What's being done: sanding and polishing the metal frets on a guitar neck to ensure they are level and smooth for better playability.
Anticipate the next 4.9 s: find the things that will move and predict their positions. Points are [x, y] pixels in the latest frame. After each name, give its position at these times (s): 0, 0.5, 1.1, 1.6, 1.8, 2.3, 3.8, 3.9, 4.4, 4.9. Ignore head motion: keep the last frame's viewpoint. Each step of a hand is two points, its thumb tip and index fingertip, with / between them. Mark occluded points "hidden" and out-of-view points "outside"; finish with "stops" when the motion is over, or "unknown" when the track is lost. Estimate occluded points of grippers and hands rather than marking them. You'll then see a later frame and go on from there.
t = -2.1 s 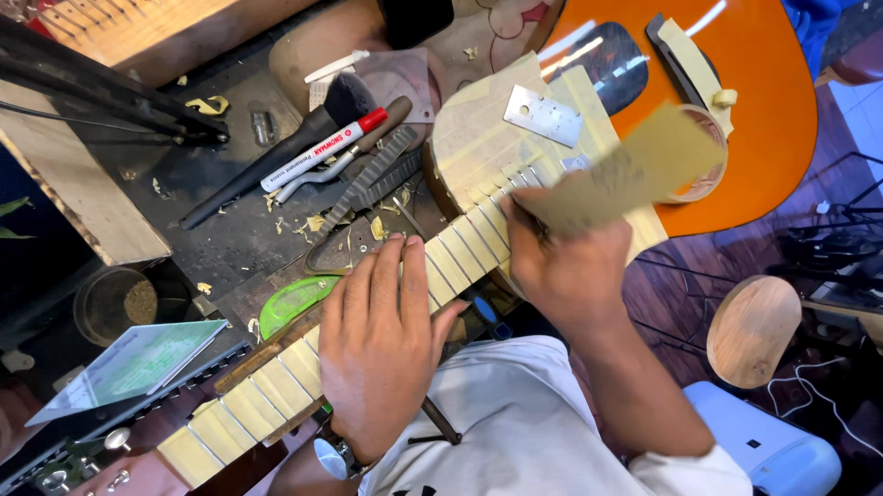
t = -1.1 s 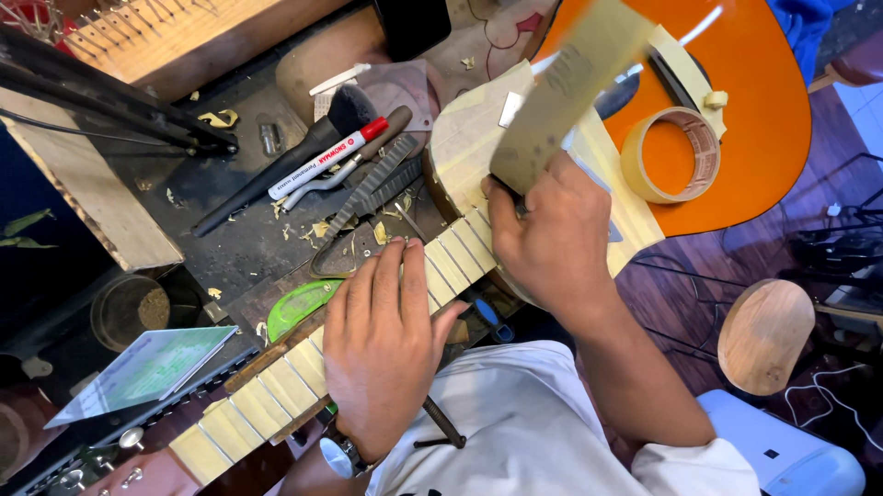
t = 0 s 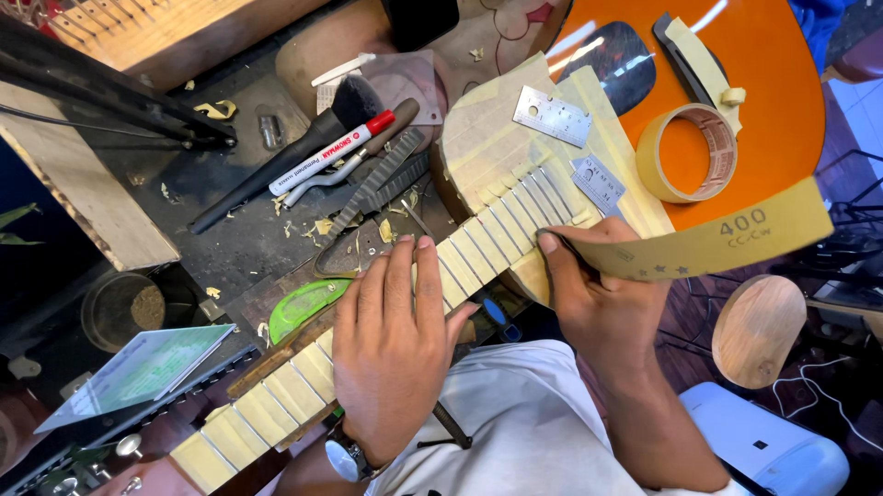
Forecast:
yellow 400-grit sandpaper strip: [697, 244] [683, 240] [596, 107] [602, 101] [693, 260] [672, 217] [592, 105] [640, 160] [671, 198] [684, 234]
right hand: [544, 227]/[543, 227] [537, 226]/[539, 225] [512, 195]/[525, 210] [514, 195]/[522, 201] [540, 233]/[543, 233] [535, 221]/[541, 229] [514, 194]/[524, 202] [520, 203]/[529, 212] [530, 212]/[536, 224] [536, 220]/[539, 236]

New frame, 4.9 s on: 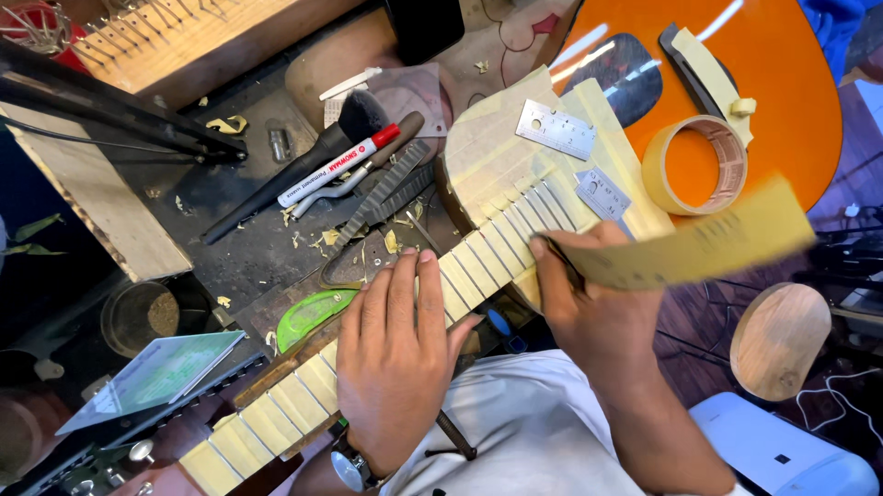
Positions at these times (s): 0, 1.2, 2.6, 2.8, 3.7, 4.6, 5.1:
yellow 400-grit sandpaper strip: [686, 248] [606, 128] [703, 249] [688, 220] [678, 237] stops
right hand: [536, 232]/[539, 248] [515, 203]/[530, 216] [551, 249]/[559, 249] [537, 232]/[541, 236] [540, 240]/[548, 249] stops

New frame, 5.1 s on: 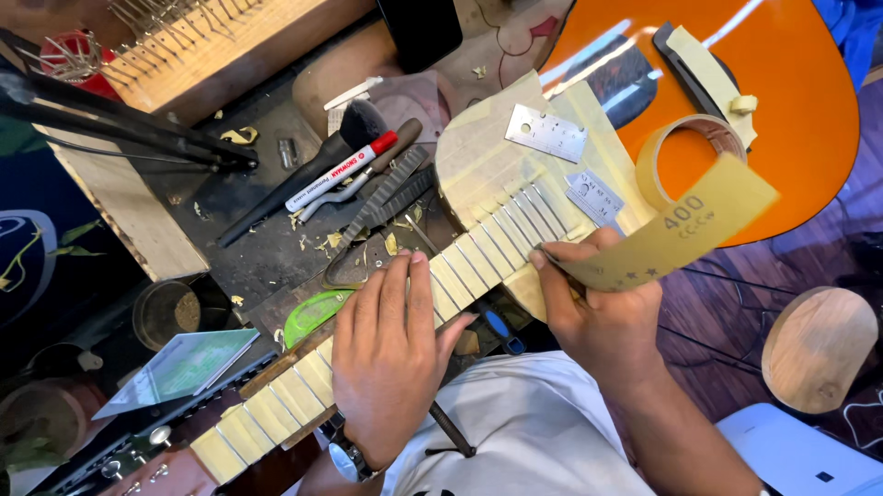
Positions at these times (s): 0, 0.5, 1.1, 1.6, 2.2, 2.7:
yellow 400-grit sandpaper strip: [669, 237] [681, 236] [582, 115] [710, 264] [651, 189] [720, 319]
right hand: [532, 243]/[539, 245] [528, 237]/[538, 240] [510, 210]/[518, 216] [566, 260]/[574, 253] [520, 226]/[528, 232] [578, 300]/[580, 296]

